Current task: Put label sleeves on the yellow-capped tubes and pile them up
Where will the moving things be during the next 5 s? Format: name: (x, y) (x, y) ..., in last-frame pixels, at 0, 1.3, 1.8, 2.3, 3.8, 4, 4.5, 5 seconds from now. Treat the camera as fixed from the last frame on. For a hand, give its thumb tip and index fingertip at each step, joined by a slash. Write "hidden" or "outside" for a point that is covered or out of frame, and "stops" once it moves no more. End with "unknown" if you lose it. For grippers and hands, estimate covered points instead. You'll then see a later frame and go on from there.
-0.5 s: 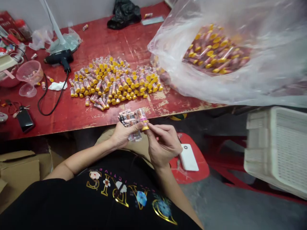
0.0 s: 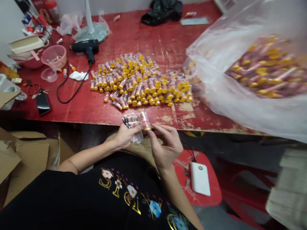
stack of printed label sleeves: (133, 125) (153, 103) (150, 107) (149, 106) (155, 111) (156, 112) (160, 115) (157, 116)
left hand: (145, 124)/(140, 121) (165, 95)/(158, 97) (167, 101)/(156, 101) (164, 99)/(153, 101) (170, 106)/(163, 105) (171, 107)/(165, 106) (181, 111)/(170, 114) (177, 111)/(165, 115)

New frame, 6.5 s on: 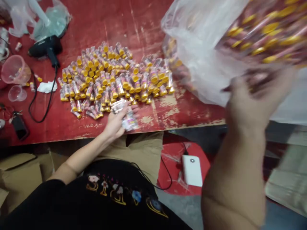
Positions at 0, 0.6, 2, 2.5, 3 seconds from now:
stack of printed label sleeves: (125, 114) (123, 123) (122, 124) (124, 129) (119, 130)
yellow-capped tube: (252, 80) (153, 129) (143, 131) (140, 127) (133, 125)
left hand: (127, 105)/(129, 104) (129, 115)/(128, 114) (136, 119)/(130, 116) (141, 129)/(134, 123) (134, 128)/(130, 123)
right hand: (189, 94)/(187, 93) (142, 124)/(142, 126) (141, 143)/(146, 130) (142, 137)/(144, 130) (135, 133)/(138, 130)

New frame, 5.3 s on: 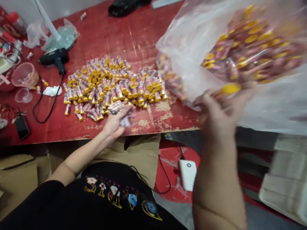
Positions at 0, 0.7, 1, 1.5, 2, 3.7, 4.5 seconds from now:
stack of printed label sleeves: (121, 114) (120, 118) (116, 119) (120, 120) (122, 127) hidden (126, 104)
yellow-capped tube: (218, 95) (152, 128) (166, 130) (157, 133) (141, 136) hidden (73, 111)
left hand: (128, 107)/(126, 102) (130, 113)/(126, 115) (129, 114)/(124, 118) (133, 116)/(129, 118) (138, 125)/(131, 129) unknown
right hand: (192, 94)/(212, 78) (140, 120)/(141, 123) (166, 130)/(161, 122) (152, 136)/(163, 126) (143, 144)/(145, 131) (163, 129)/(168, 122) unknown

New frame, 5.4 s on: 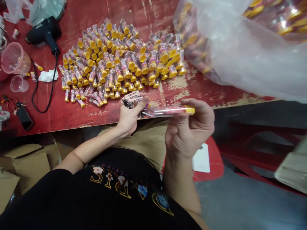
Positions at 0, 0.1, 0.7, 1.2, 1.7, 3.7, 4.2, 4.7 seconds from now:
stack of printed label sleeves: (133, 102) (134, 102) (140, 110) (132, 114) (104, 111) (152, 82) (253, 58) (211, 68)
large plastic bag of tubes: (247, 45) (247, 45) (247, 45) (247, 45) (247, 45) hidden hidden (246, 52)
yellow-capped tube: (173, 111) (174, 113) (154, 122) (150, 116) (116, 110) hidden hidden hidden
left hand: (151, 94)/(145, 96) (152, 96)/(146, 97) (160, 113)/(150, 112) (151, 114)/(144, 113) (113, 107)/(111, 106) (173, 70)/(162, 74) (260, 69)/(270, 59) (250, 60)/(227, 64)
right hand: (181, 113)/(192, 103) (176, 115)/(189, 106) (154, 134)/(157, 118) (154, 123)/(158, 119) (139, 124)/(146, 116) unknown

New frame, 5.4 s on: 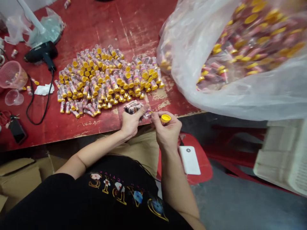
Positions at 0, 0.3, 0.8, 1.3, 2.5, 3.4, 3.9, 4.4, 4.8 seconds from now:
stack of printed label sleeves: (134, 109) (128, 116) (132, 119) (127, 121) (114, 120) (125, 110) (120, 113) (121, 116) (124, 117)
yellow-capped tube: (165, 119) (167, 122) (158, 126) (146, 127) (136, 86) hidden hidden hidden hidden
yellow-capped tube: hidden hidden hidden hidden hidden (225, 67) (152, 113) (144, 121) (138, 115)
left hand: (151, 104)/(140, 106) (141, 107)/(134, 109) (146, 108)/(140, 112) (142, 116)/(136, 114) (120, 113)/(117, 108) (138, 103)/(131, 105) (130, 104)/(124, 106) (134, 107)/(128, 108) (140, 114)/(135, 111)
right hand: (153, 112)/(154, 117) (170, 123)/(169, 114) (156, 130)/(163, 123) (147, 139)/(154, 129) (137, 93)/(136, 89) (209, 66)/(202, 73) (144, 111)/(144, 106) (145, 128)/(147, 117) (143, 125)/(145, 117)

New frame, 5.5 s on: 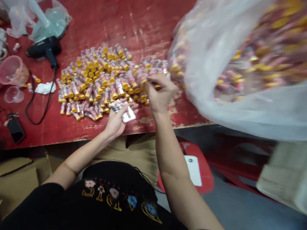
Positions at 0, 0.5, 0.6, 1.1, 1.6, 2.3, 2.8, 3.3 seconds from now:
stack of printed label sleeves: (123, 110) (124, 113) (127, 112) (126, 119) (131, 125) (130, 123) (132, 125) (133, 127)
yellow-capped tube: hidden (241, 73) (187, 105) (178, 125) (177, 132) (172, 137) (175, 138) (165, 137)
left hand: (129, 103)/(126, 97) (136, 107)/(132, 105) (137, 106)/(132, 104) (137, 107)/(130, 108) (143, 113)/(136, 112) (141, 112)/(136, 112) (143, 116)/(140, 111) (144, 117)/(141, 116)
right hand: (149, 81)/(149, 79) (198, 88)/(211, 86) (171, 102)/(180, 99) (177, 125)/(167, 115) (175, 135)/(185, 125) (175, 146)/(183, 136) (178, 145)/(186, 136) (169, 145)/(179, 136)

